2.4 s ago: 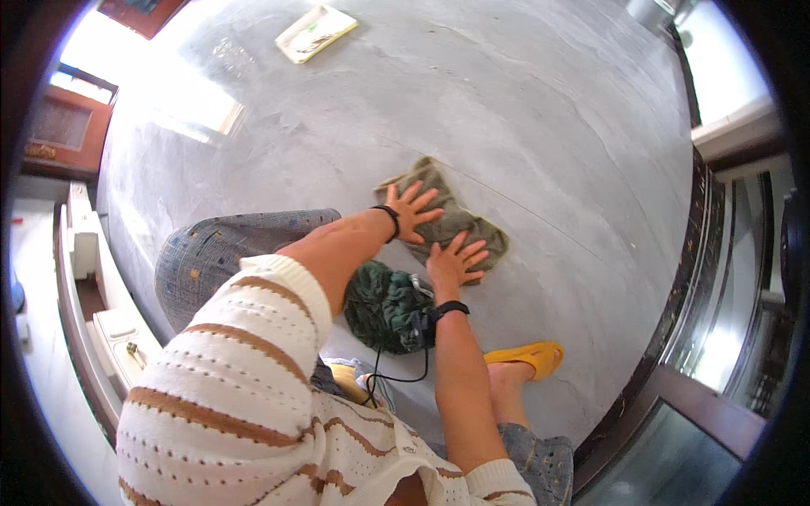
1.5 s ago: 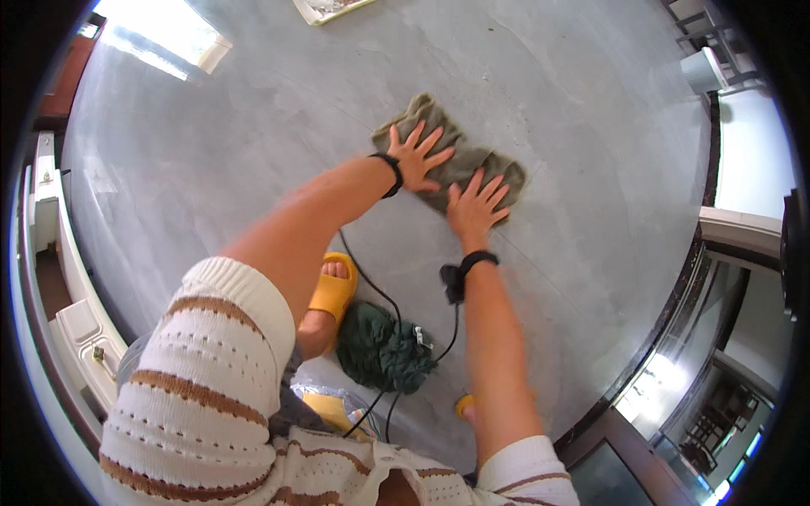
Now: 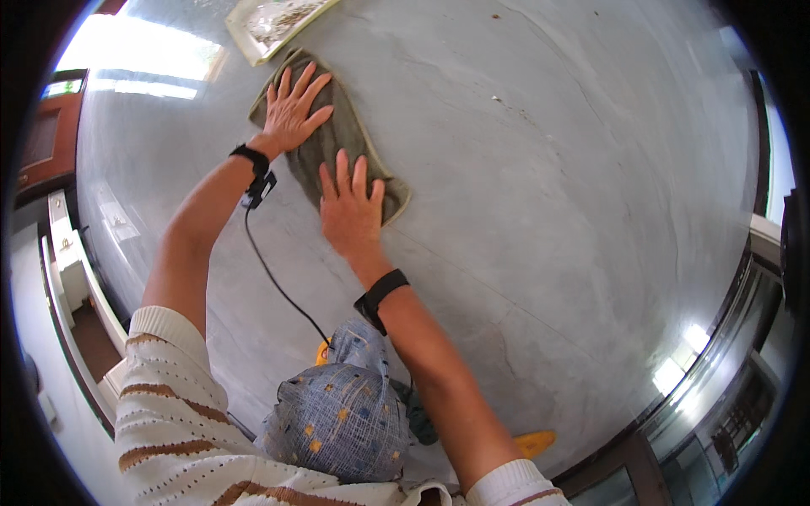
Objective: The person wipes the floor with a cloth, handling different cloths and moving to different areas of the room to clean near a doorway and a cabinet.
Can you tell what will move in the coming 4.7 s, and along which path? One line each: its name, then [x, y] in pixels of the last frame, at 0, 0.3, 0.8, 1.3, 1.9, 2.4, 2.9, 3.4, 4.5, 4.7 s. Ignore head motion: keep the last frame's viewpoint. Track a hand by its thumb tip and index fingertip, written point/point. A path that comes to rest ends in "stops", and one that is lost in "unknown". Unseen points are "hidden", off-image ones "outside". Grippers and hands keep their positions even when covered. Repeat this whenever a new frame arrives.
olive green towel: [329, 142] [472, 105] [534, 142] [366, 195] [537, 215] [624, 188] [579, 272] [588, 272] [601, 301] [602, 305]
left hand: [329, 109]/[326, 74] [486, 77]/[494, 45] [550, 127]/[556, 89] [353, 185]/[351, 144] [542, 215]/[553, 164] [627, 183]/[639, 142] [575, 279]/[598, 239] unknown
right hand: [327, 197]/[326, 166] [457, 165]/[465, 134] [512, 198]/[528, 171] [365, 261]/[365, 233] [529, 281]/[536, 262] [615, 242]/[627, 223] [562, 317]/[586, 317] [589, 288]/[606, 308] [606, 333]/[618, 342] [618, 336]/[606, 362]

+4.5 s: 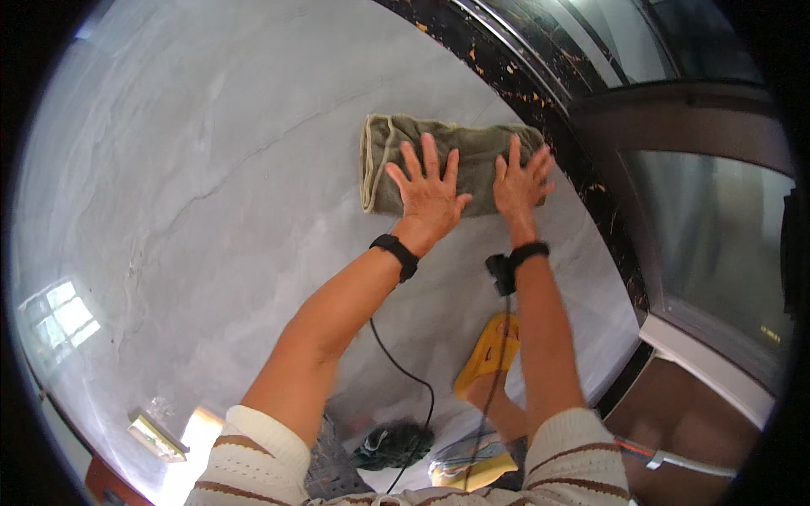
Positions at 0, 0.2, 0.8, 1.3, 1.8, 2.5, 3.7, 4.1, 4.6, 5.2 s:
olive green towel: [456, 164] [461, 164] [472, 102] [320, 61] [260, 90] [454, 155] [144, 249] [116, 230] [128, 225] [121, 274]
left hand: [467, 195]/[453, 152] [459, 199]/[469, 159] [490, 140]/[486, 103] [374, 83]/[341, 57] [292, 113]/[272, 88] [482, 200]/[473, 160] [192, 261]/[162, 236] [125, 256]/[114, 232] [253, 325]/[193, 298] [244, 318]/[187, 295]
right hand: [500, 159]/[518, 140] [509, 143]/[539, 159] [509, 72]/[530, 61] [333, 14]/outside [282, 47]/[281, 22] [479, 117]/[490, 89] [152, 198]/[156, 154] [133, 223]/[126, 183] [149, 231]/[132, 196] [378, 272]/[372, 247]

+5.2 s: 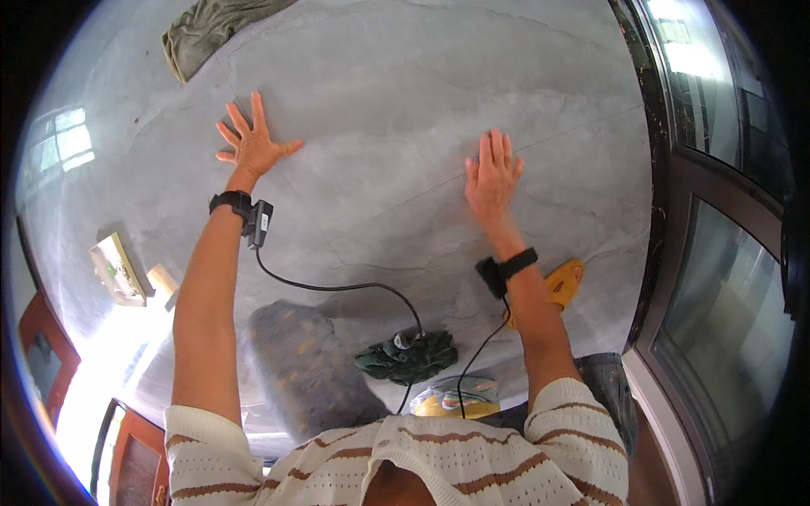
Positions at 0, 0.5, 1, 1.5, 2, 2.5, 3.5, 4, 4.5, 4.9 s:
dark green cloth: [408, 357] [408, 357] [401, 366] [401, 351] [406, 361] [399, 355] [310, 353] [193, 293] [305, 316] [397, 354]
left hand: [302, 144]/[256, 94] [351, 201]/[330, 167] [398, 343]/[391, 323] [404, 335]/[397, 308] [402, 338]/[393, 322] [421, 335]/[407, 311] [342, 328]/[306, 314] [204, 262]/[176, 257] [334, 280]/[303, 265] [410, 336]/[395, 318]
right hand: [468, 164]/[479, 138] [476, 132]/[486, 111] [422, 335]/[404, 331] [429, 336]/[410, 318] [421, 335]/[396, 327] [432, 328]/[406, 319] [346, 322]/[321, 318] [211, 262]/[187, 255] [349, 278]/[322, 267] [419, 339]/[405, 322]

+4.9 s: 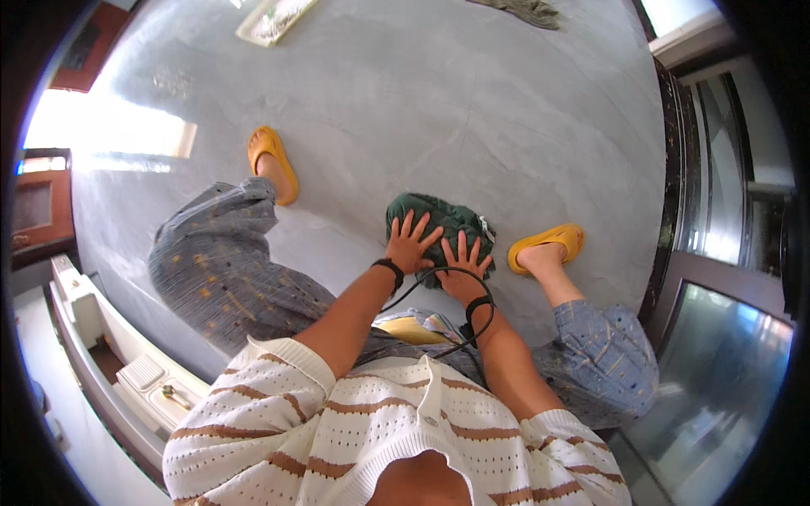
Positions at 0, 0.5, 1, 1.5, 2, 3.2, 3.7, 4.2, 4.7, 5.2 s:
dark green cloth: [438, 235] [438, 242] [463, 112] [517, 90] [493, 193] [568, 144] [584, 163] [507, 246] [504, 249] [515, 244]
left hand: [429, 265]/[441, 228] [428, 271]/[437, 229] [458, 138]/[460, 96] [515, 96]/[513, 66] [482, 220]/[499, 189] [558, 162]/[575, 136] [584, 180]/[594, 162] [484, 264]/[510, 247] [479, 259]/[508, 240] [501, 260]/[530, 240]
right hand: [436, 271]/[443, 240] [435, 267]/[443, 238] [466, 129]/[470, 103] [518, 92]/[523, 72] [485, 221]/[503, 198] [568, 153]/[583, 140] [591, 177]/[604, 165] [498, 264]/[518, 253] [496, 266]/[515, 262] [511, 257]/[529, 264]

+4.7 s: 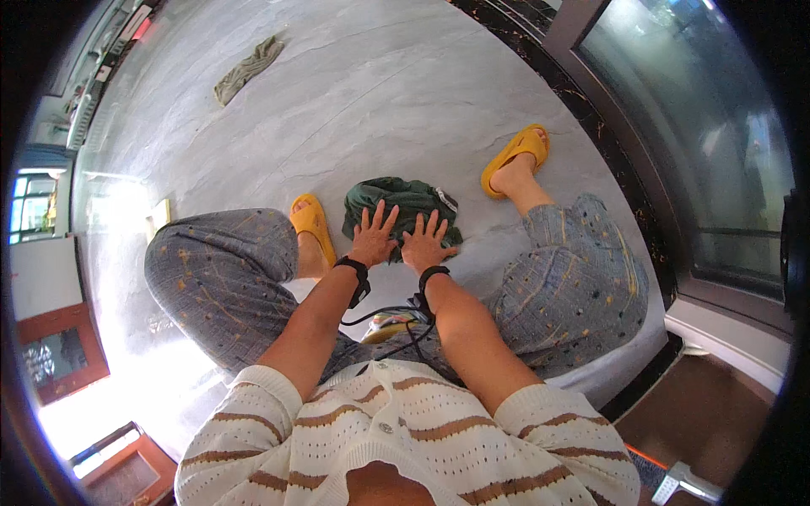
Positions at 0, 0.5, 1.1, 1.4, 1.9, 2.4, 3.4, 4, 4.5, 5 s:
dark green cloth: [400, 216] [405, 204] [511, 80] [514, 87] [443, 195] [408, 234] [413, 234] [517, 159] [576, 118] [545, 149]
left hand: [393, 242]/[396, 208] [408, 225]/[412, 188] [518, 87]/[517, 63] [523, 102]/[524, 77] [443, 218]/[450, 186] [400, 263]/[402, 229] [401, 244]/[403, 214] [517, 168]/[532, 147] [578, 119]/[584, 100] [540, 155]/[549, 137]
right hand: [405, 235]/[419, 215] [410, 216]/[434, 203] [522, 80]/[536, 72] [532, 96]/[540, 85] [456, 207]/[473, 194] [409, 254]/[424, 226] [409, 248]/[417, 227] [519, 175]/[535, 167] [583, 123]/[593, 115] [545, 164]/[561, 156]

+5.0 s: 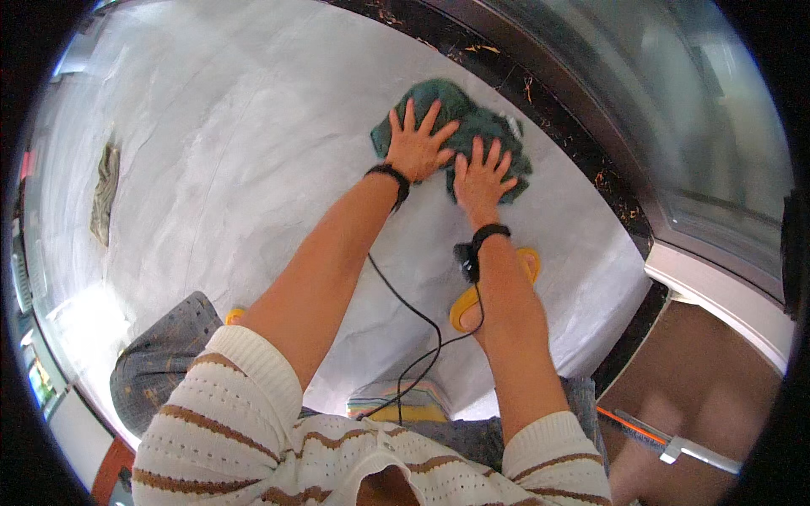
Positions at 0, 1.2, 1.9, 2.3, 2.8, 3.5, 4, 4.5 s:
dark green cloth: [453, 139] [342, 278] [403, 65] [430, 36] [356, 96] [267, 238] [292, 85] [333, 3]
left hand: [449, 151]/[454, 121] [343, 294]/[329, 260] [408, 72]/[408, 41] [424, 33]/[427, 8] [346, 116]/[349, 85] [268, 263]/[255, 232] [291, 97]/[290, 67] [326, 4]/outside
right hand: [459, 158]/[476, 139] [350, 292]/[354, 266] [416, 74]/[435, 57] [434, 35]/[453, 25] [360, 117]/[379, 96] [273, 263]/[274, 235] [304, 98]/[317, 72] [339, 3]/outside

